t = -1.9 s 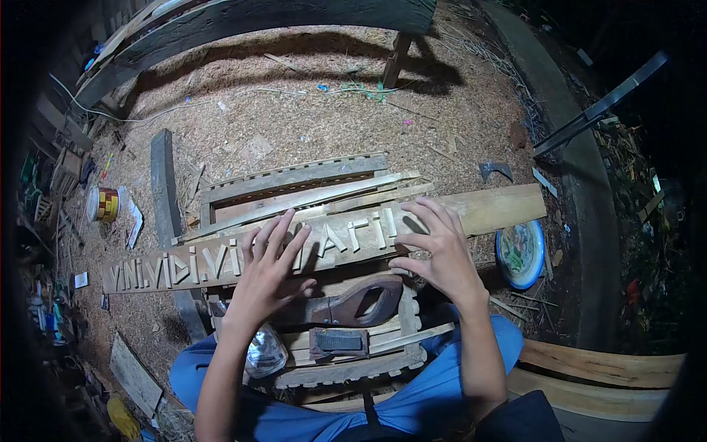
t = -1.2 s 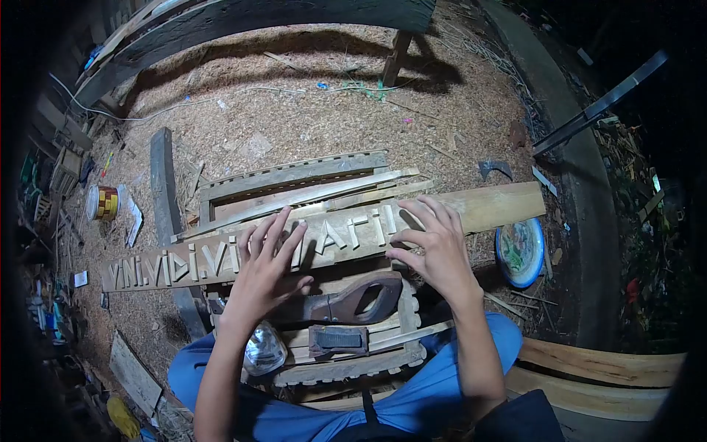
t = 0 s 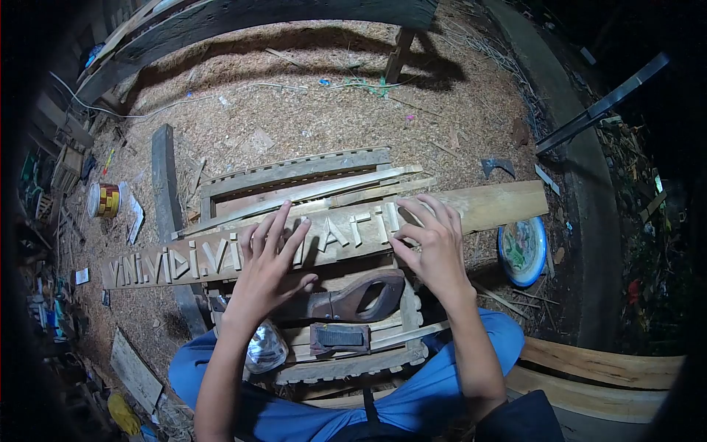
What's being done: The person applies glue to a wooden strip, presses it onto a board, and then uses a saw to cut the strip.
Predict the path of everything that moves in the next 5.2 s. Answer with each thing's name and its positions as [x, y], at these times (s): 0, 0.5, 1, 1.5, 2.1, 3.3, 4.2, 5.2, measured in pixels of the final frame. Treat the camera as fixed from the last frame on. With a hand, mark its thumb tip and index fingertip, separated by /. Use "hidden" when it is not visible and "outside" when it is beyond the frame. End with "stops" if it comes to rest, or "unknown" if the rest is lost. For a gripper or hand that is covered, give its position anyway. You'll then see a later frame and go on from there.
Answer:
right hand: [397, 240]/[402, 236] [396, 239]/[400, 236] [396, 242]/[398, 236] [356, 262]/[345, 209] [356, 261]/[335, 197] [357, 270]/[332, 206] [339, 306]/[318, 283] [377, 311]/[341, 297]

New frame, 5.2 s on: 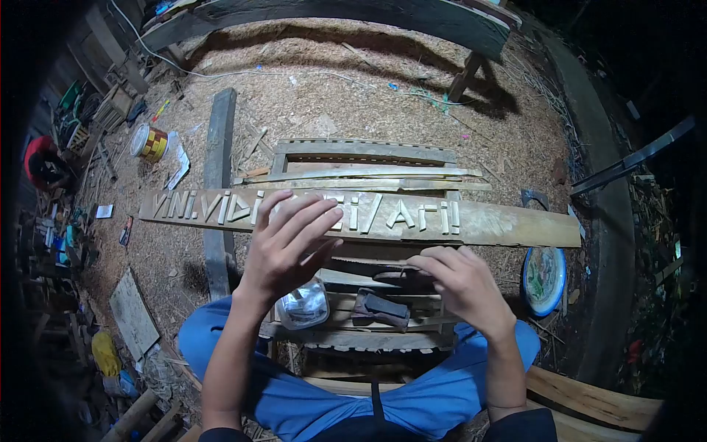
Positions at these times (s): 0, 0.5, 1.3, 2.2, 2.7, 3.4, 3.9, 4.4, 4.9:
hand saw with wooden handle: [370, 272] [463, 175] [396, 159] [388, 166] [392, 162] stops
dark sanding block with sandpaper: [382, 309] [382, 309] [382, 309] [382, 309] [382, 309] [370, 278] [385, 286] [392, 283] [375, 280]
long thin wooden strip: [415, 324] [415, 324] [415, 324] [415, 324] [415, 324] [415, 324] [415, 324] [415, 324] [413, 306]
left hand: [331, 240]/[339, 208] [347, 241]/[362, 224] [338, 212]/[347, 192] [320, 205]/[330, 182] [302, 228]/[313, 222] [319, 293]/[337, 282] [356, 304]/[372, 294] [365, 301]/[382, 289] [366, 320]/[378, 293]
right hand: [441, 278]/[416, 256] [497, 214]/[491, 183] [452, 187]/[438, 162] [450, 201]/[438, 174] [456, 254]/[455, 228] [379, 298]/[368, 255] [382, 301]/[383, 267] [412, 314]/[388, 263] [432, 320]/[413, 270]

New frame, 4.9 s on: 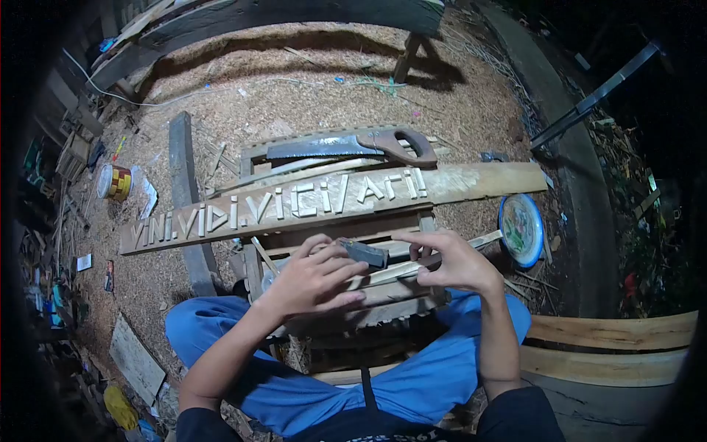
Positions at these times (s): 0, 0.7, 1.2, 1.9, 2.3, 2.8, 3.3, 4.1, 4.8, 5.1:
long thin wooden strip: [400, 271] [381, 231] [347, 208] [373, 210] [334, 233] [275, 279] [243, 300] [250, 255] [225, 215] [247, 218]
clear plastic glue tub with stick: [291, 295] [291, 295] [291, 295] [291, 295] [291, 295] [291, 295] [287, 294] [320, 196] [255, 167] [256, 166]
left hand: [359, 291]/[364, 262] [327, 262]/[330, 229] [254, 188]/[239, 171] [284, 207]/[285, 180] [263, 195]/[284, 189] [264, 207]/[269, 193] [249, 245]/[250, 224] [257, 224]/[250, 200] [221, 188]/[214, 170] [249, 187]/[245, 163]
right hand: [421, 277]/[391, 233] [390, 239]/[396, 205] [380, 216]/[391, 201] [369, 219]/[370, 199] [342, 250]/[339, 225] [317, 285]/[305, 240] [296, 314]/[276, 264] [329, 224]/[322, 166] [255, 186]/[253, 141] [294, 158]/[297, 122]

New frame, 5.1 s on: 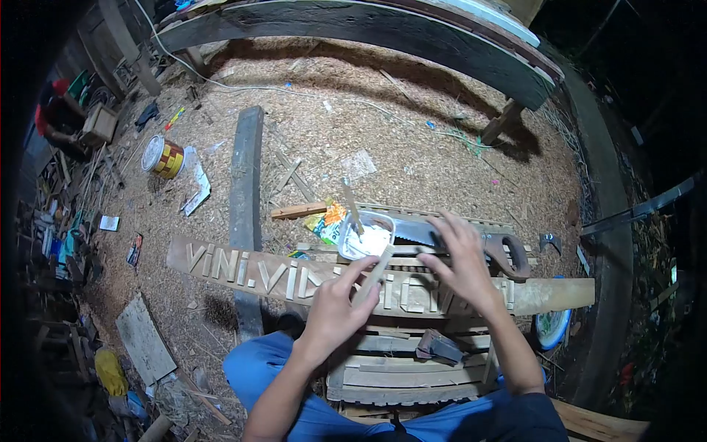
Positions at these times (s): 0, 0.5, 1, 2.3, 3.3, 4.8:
hand saw with wooden handle: [425, 234] [425, 234] [419, 229] [564, 240] [514, 345] [487, 348]
long thin wooden strip: [356, 303] [404, 325] [420, 328] [428, 371] [460, 379] [437, 370]
left hand: [377, 286]/[375, 255] [431, 308]/[433, 279] [439, 316]/[443, 287] [450, 363]/[469, 336] [503, 378]/[517, 368] [485, 366]/[500, 358]
right hand: [421, 255]/[432, 215] [514, 256]/[534, 237] [524, 257]/[539, 240] [562, 341]/[585, 329] [526, 413]/[532, 402] [504, 415]/[511, 406]

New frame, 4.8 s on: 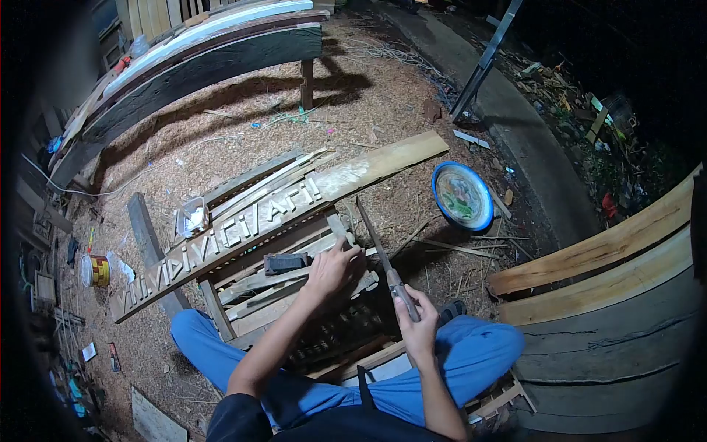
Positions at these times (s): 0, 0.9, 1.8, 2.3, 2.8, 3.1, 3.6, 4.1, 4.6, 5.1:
left hand: [350, 263]/[359, 247] [362, 257]/[360, 249] [362, 263]/[363, 253] [362, 258]/[359, 251] stops
right hand: [397, 296]/[404, 284] [395, 295]/[402, 282] [396, 293]/[400, 278] [396, 293]/[401, 278] [395, 280]/[398, 266] [404, 297]/[407, 284] [397, 282]/[401, 267] [393, 274]/[395, 262] [407, 290]/[407, 277] [404, 289]/[406, 277]

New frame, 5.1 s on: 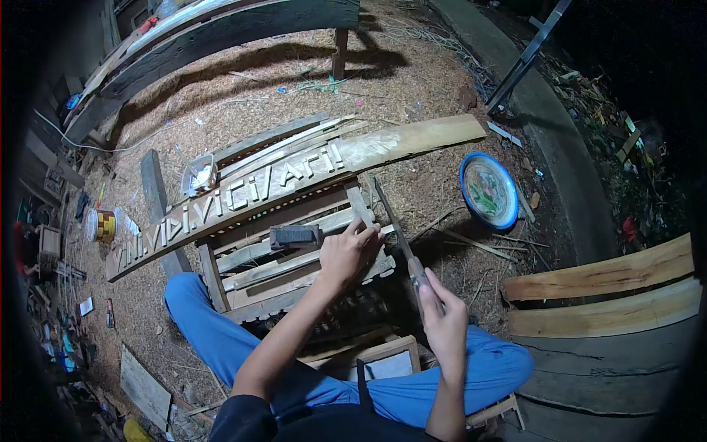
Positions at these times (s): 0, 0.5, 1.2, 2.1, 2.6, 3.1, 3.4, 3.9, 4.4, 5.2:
hand saw with wooden handle: [404, 243] [407, 251] [402, 228] [403, 235] [401, 229] [409, 249] [409, 249] [409, 244] [414, 248] [426, 266]
left hand: [381, 236]/[376, 226] [380, 239]/[376, 227] [384, 243]/[382, 233] [385, 246]/[373, 242] [382, 244]/[372, 237] [382, 242]/[374, 233] [382, 245]/[375, 237] [381, 241]/[373, 236] stops
right hand: [423, 283]/[426, 268] [425, 293]/[430, 278] [415, 257]/[417, 245] [410, 265]/[416, 249] [411, 263]/[417, 246] [426, 288]/[429, 273] [424, 286]/[427, 273] [425, 278]/[428, 263] [437, 287]/[438, 274] [452, 300]/[451, 285]

